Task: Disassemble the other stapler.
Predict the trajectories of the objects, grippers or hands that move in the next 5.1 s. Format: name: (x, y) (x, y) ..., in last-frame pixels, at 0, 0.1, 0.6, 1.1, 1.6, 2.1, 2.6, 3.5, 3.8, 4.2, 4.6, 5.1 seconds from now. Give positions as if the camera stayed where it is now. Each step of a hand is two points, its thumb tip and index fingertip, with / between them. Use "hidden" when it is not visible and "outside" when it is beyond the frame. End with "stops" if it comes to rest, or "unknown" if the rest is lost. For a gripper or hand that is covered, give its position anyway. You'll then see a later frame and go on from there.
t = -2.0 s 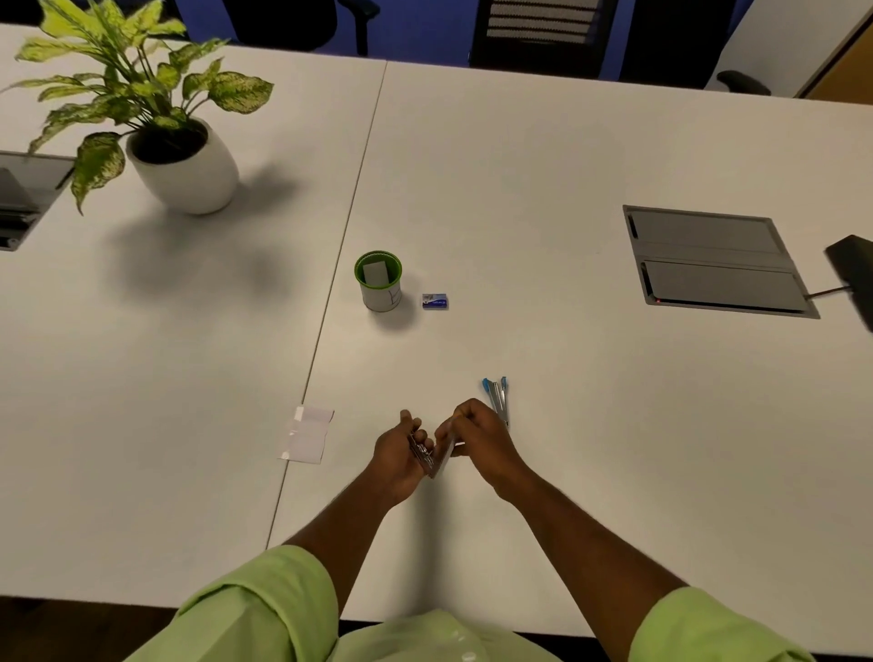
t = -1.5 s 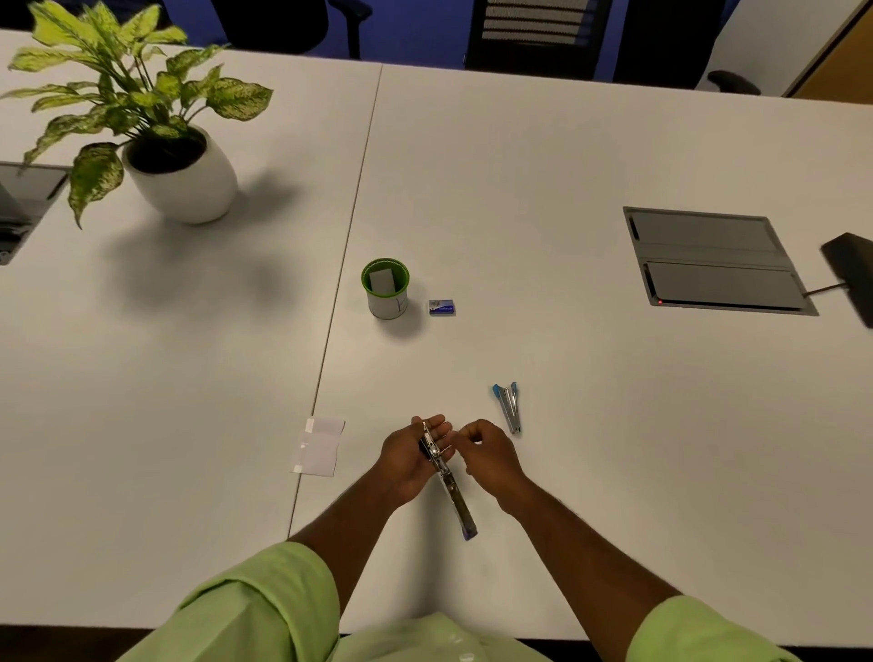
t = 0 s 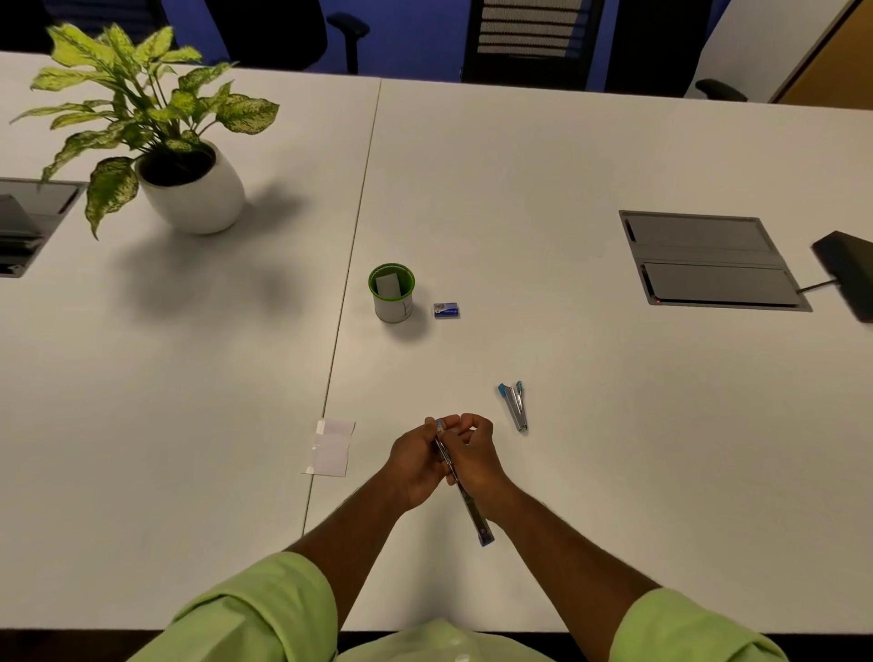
metal stapler with dark blue tips: (461, 486) (461, 485) (455, 478) (452, 475) (444, 470) (451, 478) (447, 481) (451, 483) (447, 487) (456, 493) (454, 492) (469, 503)
left hand: (431, 422)/(459, 424) (432, 421)/(460, 422) (432, 417)/(456, 418) (431, 416)/(454, 418) (415, 414)/(443, 417) (427, 416)/(456, 419) (422, 419)/(453, 423) (434, 421)/(459, 420) (427, 426)/(456, 427) (430, 433)/(456, 434) (432, 441)/(443, 448) (460, 431)/(437, 457)
right hand: (436, 423)/(456, 423) (435, 421)/(457, 421) (433, 420)/(452, 412) (444, 431)/(437, 440) (448, 448)/(442, 460) (437, 414)/(443, 446) (439, 432)/(448, 456) (448, 425)/(464, 449) (444, 444)/(458, 454) (457, 448)/(464, 456) (444, 489)/(453, 479) (460, 487)/(454, 492)

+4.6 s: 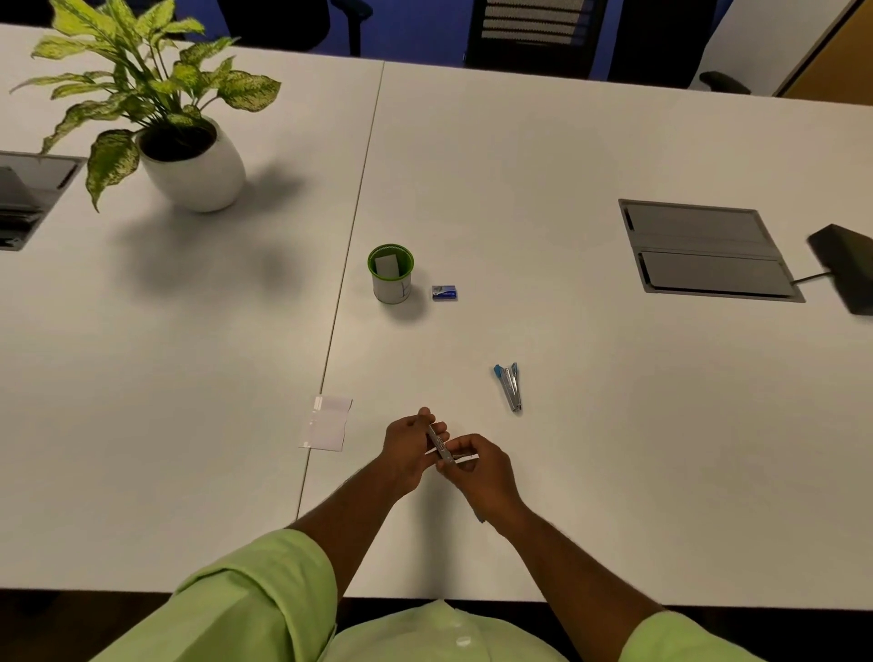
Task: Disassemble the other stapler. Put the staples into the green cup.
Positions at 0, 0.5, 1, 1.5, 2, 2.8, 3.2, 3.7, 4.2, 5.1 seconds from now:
metal stapler with dark blue tips: (447, 459) (460, 469) (464, 466) (463, 461) (467, 418) (472, 350) (470, 337) (460, 331) stops
left hand: (427, 416)/(438, 423) (455, 407)/(432, 432) (457, 407)/(432, 432) (438, 436)/(444, 434) (404, 411)/(403, 403) (397, 370)/(378, 338) (391, 357)/(372, 326) (390, 359)/(373, 328) (385, 344)/(365, 315) (386, 341)/(362, 313)
right hand: (438, 462)/(447, 453) (454, 460)/(448, 465) (457, 457)/(449, 465) (459, 479)/(465, 465) (467, 438)/(473, 428) (476, 387)/(480, 381) (476, 380)/(481, 372) (439, 412)/(440, 401) (434, 387)/(436, 383) (398, 257)/(395, 253)

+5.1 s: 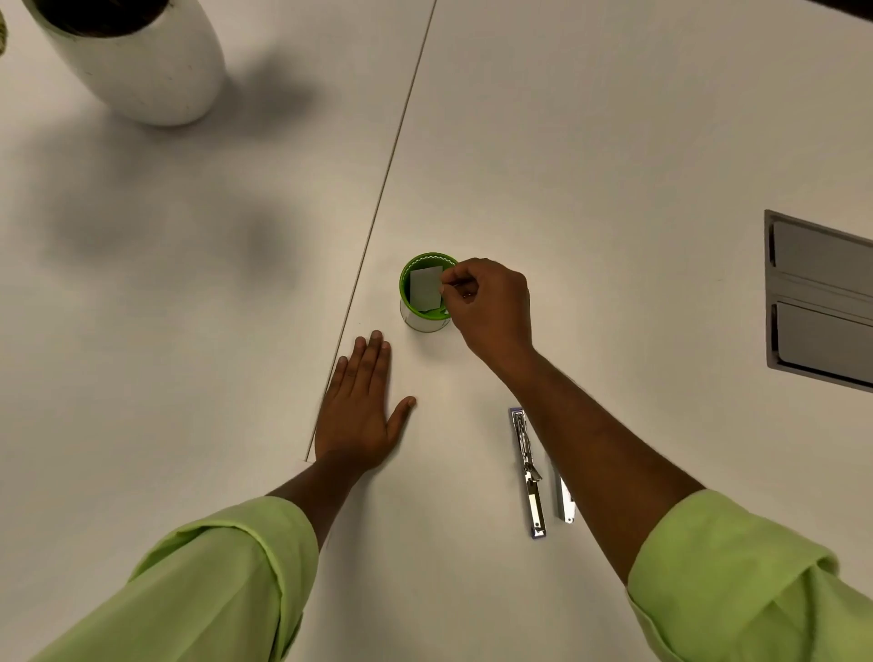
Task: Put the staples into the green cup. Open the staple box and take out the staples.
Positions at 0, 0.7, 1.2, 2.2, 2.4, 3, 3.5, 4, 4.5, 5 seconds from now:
metal stapler with dark blue tips: (528, 471) (528, 471) (536, 503) (485, 556) (469, 576) (460, 584) (474, 579) stops
small blue staple box: (499, 326) (499, 326) (499, 326) (499, 326) (499, 326) (499, 326) (499, 326) (499, 326) (499, 326) (498, 380)
left hand: (407, 395)/(379, 345) (407, 396)/(379, 345) (395, 461)/(380, 403) (436, 540)/(449, 493) (422, 566)/(435, 536) (404, 579)/(413, 570) (402, 545)/(413, 525) (445, 395)/(445, 386) (477, 332)/(473, 323) (464, 389)/(479, 383)
right hand: (449, 290)/(445, 281) (487, 319)/(481, 314) (520, 452)/(523, 440) (498, 565)/(496, 566) (493, 588)/(487, 584) (483, 602)/(482, 591) (515, 542)/(509, 552) (527, 400)/(527, 394) (509, 340)/(520, 324) (511, 385)/(521, 387)

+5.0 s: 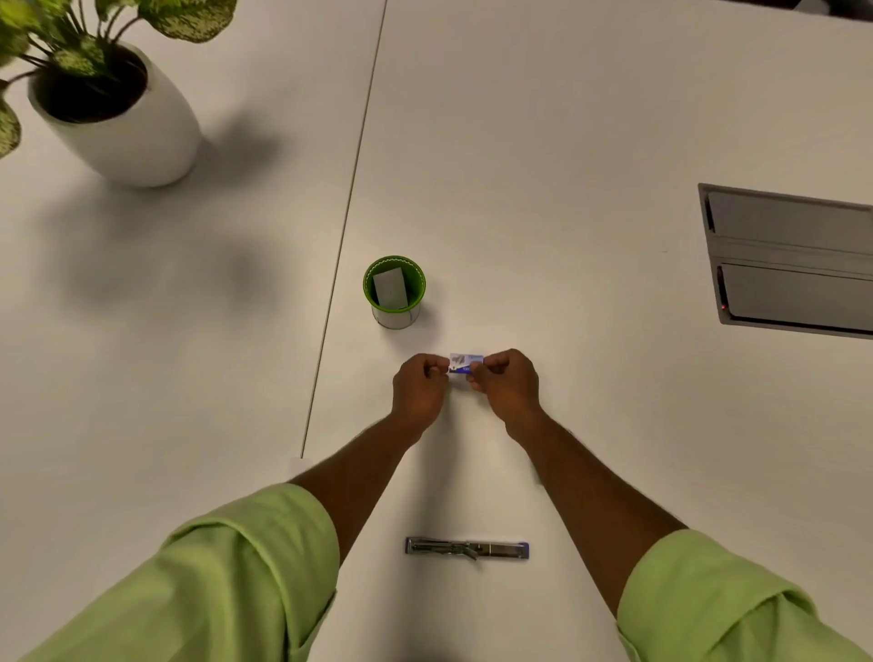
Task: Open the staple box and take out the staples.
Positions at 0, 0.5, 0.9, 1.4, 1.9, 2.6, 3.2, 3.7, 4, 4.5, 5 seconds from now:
small blue staple box: (465, 364) (457, 453) (453, 484) (463, 502) (458, 508) (453, 509) (450, 514) (458, 523) (458, 519) (469, 474) (472, 376)
short strip of staples: hidden hidden hidden hidden hidden (498, 495) (509, 516) stops
left hand: (434, 374)/(447, 368) (441, 461)/(448, 446) (434, 482)/(443, 477) (452, 506)/(452, 495) (451, 513)/(449, 500) (442, 515)/(442, 502) (440, 519)/(440, 506) (454, 523)/(457, 513) (460, 521)/(464, 508) (453, 466)/(463, 452) (411, 392)/(382, 354)
right hand: (476, 366)/(485, 367) (466, 456)/(472, 439) (480, 485)/(477, 475) (490, 496)/(487, 484) (474, 518)/(486, 510) (501, 509)/(511, 513) (536, 518)/(529, 529) (477, 533)/(481, 524) (476, 531)/(480, 520) (481, 493)/(491, 481) (485, 386)/(490, 379)

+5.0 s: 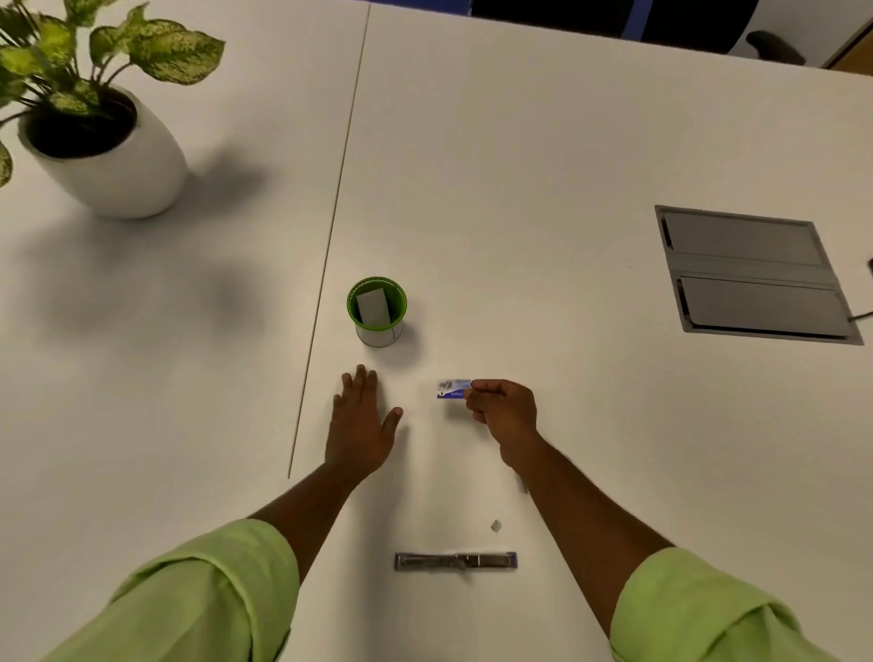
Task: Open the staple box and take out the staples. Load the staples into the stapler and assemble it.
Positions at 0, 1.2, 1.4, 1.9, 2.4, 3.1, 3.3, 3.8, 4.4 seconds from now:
metal stapler with dark blue tips: (456, 561) (456, 561) (456, 561) (436, 562) (449, 560) (451, 568) (446, 564) (442, 557) (448, 564)
small blue staple box: (454, 389) (441, 336) stops
short strip of staples: (496, 525) (496, 525) (496, 525) (496, 525) (496, 525) (496, 525) (496, 525) (496, 525) (475, 534)
left hand: (396, 407)/(367, 371) (383, 428)/(359, 384) (386, 483)/(370, 435) (399, 558)/(395, 514) (396, 577)/(389, 529) (440, 557)/(449, 547) (432, 553)/(444, 546) (429, 551)/(440, 541) (434, 555)/(448, 547)
right hand: (467, 397)/(472, 390) (440, 443)/(441, 443) (435, 505)/(436, 507) (453, 570)/(453, 564) (470, 582)/(472, 585) (459, 578)/(467, 589) (477, 555)/(479, 572) (493, 542)/(495, 522) (477, 538)/(480, 529)

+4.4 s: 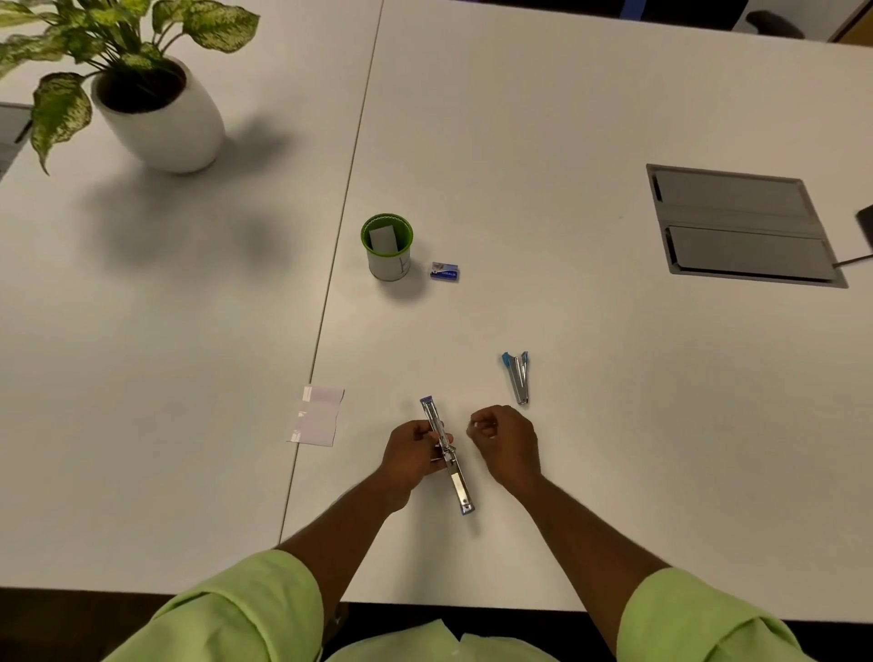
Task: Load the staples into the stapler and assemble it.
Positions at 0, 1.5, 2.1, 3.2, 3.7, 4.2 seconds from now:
metal stapler with dark blue tips: (447, 455) (454, 471) (457, 470) (468, 474) (466, 469) (461, 470)
left hand: (434, 439)/(446, 434) (443, 456)/(455, 456) (445, 455)/(459, 453) (458, 461)/(470, 457) (458, 449)/(469, 443) (453, 449)/(465, 445)
right hand: (472, 430)/(474, 423) (463, 444)/(457, 437) (460, 436)/(456, 438) (458, 440)/(458, 443) (454, 435)/(456, 436) (461, 443)/(455, 436)

